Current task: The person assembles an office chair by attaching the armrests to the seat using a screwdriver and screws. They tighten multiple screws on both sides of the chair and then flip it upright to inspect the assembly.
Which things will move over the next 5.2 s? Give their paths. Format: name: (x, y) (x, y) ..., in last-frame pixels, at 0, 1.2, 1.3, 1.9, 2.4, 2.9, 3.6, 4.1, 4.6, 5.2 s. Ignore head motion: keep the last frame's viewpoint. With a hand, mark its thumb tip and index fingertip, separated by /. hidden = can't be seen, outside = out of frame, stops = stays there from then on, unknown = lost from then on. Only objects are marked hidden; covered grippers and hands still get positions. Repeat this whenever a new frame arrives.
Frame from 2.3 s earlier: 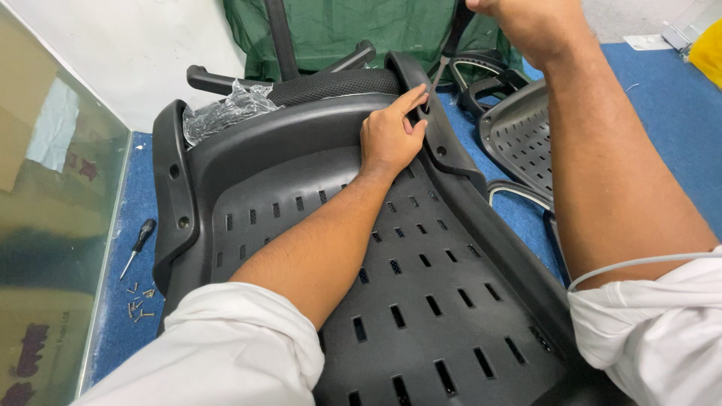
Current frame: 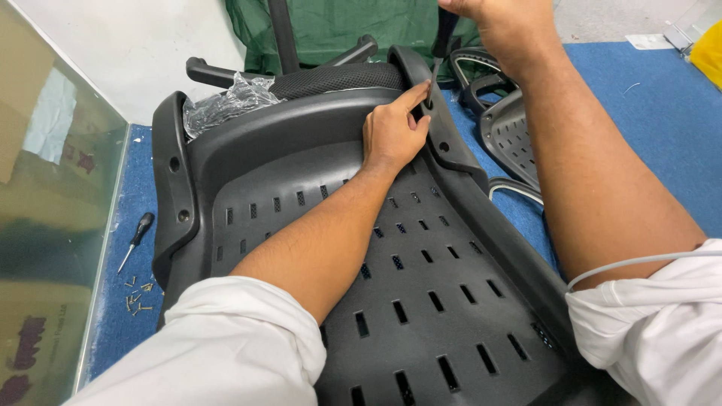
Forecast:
black office chair: (323, 184) (321, 182) (323, 178) (317, 155) (317, 155) (317, 155) (307, 164) (285, 97) outside outside
long black-handled screwdriver: (439, 50) (439, 44) (438, 43) (333, 41) (92, 221) (141, 328) (128, 382) outside hidden hidden
left hand: (428, 120)/(428, 79) (419, 125)/(409, 62) (416, 126)/(406, 62) (309, 86)/(307, 116) (80, 268)/(101, 266) (142, 333)/(116, 356) (131, 372)/(149, 351) (93, 240)/(93, 236) outside outside
right hand: outside outside outside outside (377, 136)/(374, 132) (471, 174)/(467, 155) (500, 230)/(471, 201) (534, 114)/(500, 130) outside outside

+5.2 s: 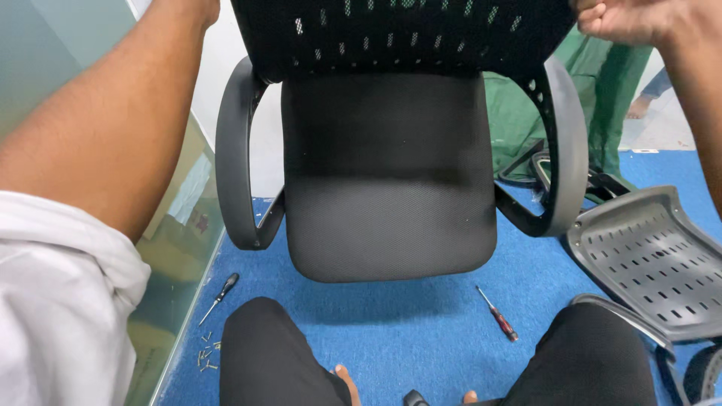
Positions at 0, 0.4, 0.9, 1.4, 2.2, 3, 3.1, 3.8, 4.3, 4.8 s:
black office chair: (386, 85) (387, 79) (387, 78) (391, 133) (415, 118) (459, 167) (457, 177) (403, 198) (391, 190) (388, 184)
left hand: (248, 2)/(250, 1) (274, 42)/(250, 34) (277, 63)/(243, 33) (258, 145)/(245, 110) (317, 224)/(253, 202) (304, 174)/(254, 142) (315, 189)/(262, 154) (368, 267)/(315, 232) (375, 267)/(327, 229) (367, 278)/(333, 220)
right hand: outside (544, 88)/(593, 88) (547, 88)/(581, 75) (553, 137)/(573, 101) (549, 151)/(585, 118) (464, 251)/(466, 248) (448, 266)/(451, 254) (397, 300)/(391, 247) (419, 283)/(447, 209) (418, 284)/(441, 213)

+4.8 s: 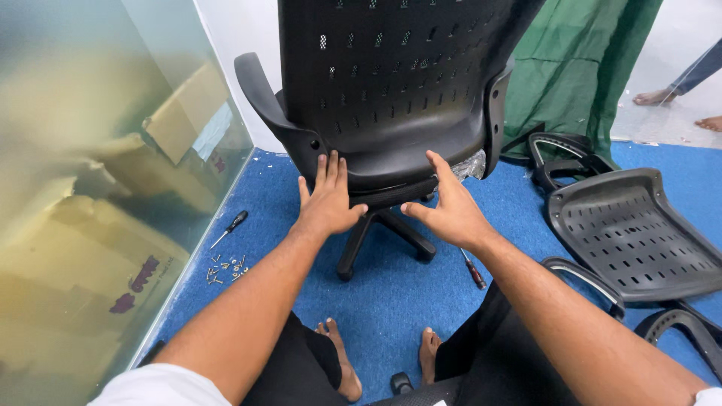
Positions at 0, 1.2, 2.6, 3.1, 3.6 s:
black office chair: (389, 124) (383, 128) (378, 134) stops
left hand: (364, 209)/(338, 157) (366, 205)/(341, 153) (387, 253)/(365, 231) (386, 272)/(381, 267) (493, 388)/(513, 295)
right hand: (405, 209)/(434, 150) (422, 190)/(454, 145) (475, 253)/(478, 241) (499, 267)/(479, 259) (695, 355)/(575, 292)

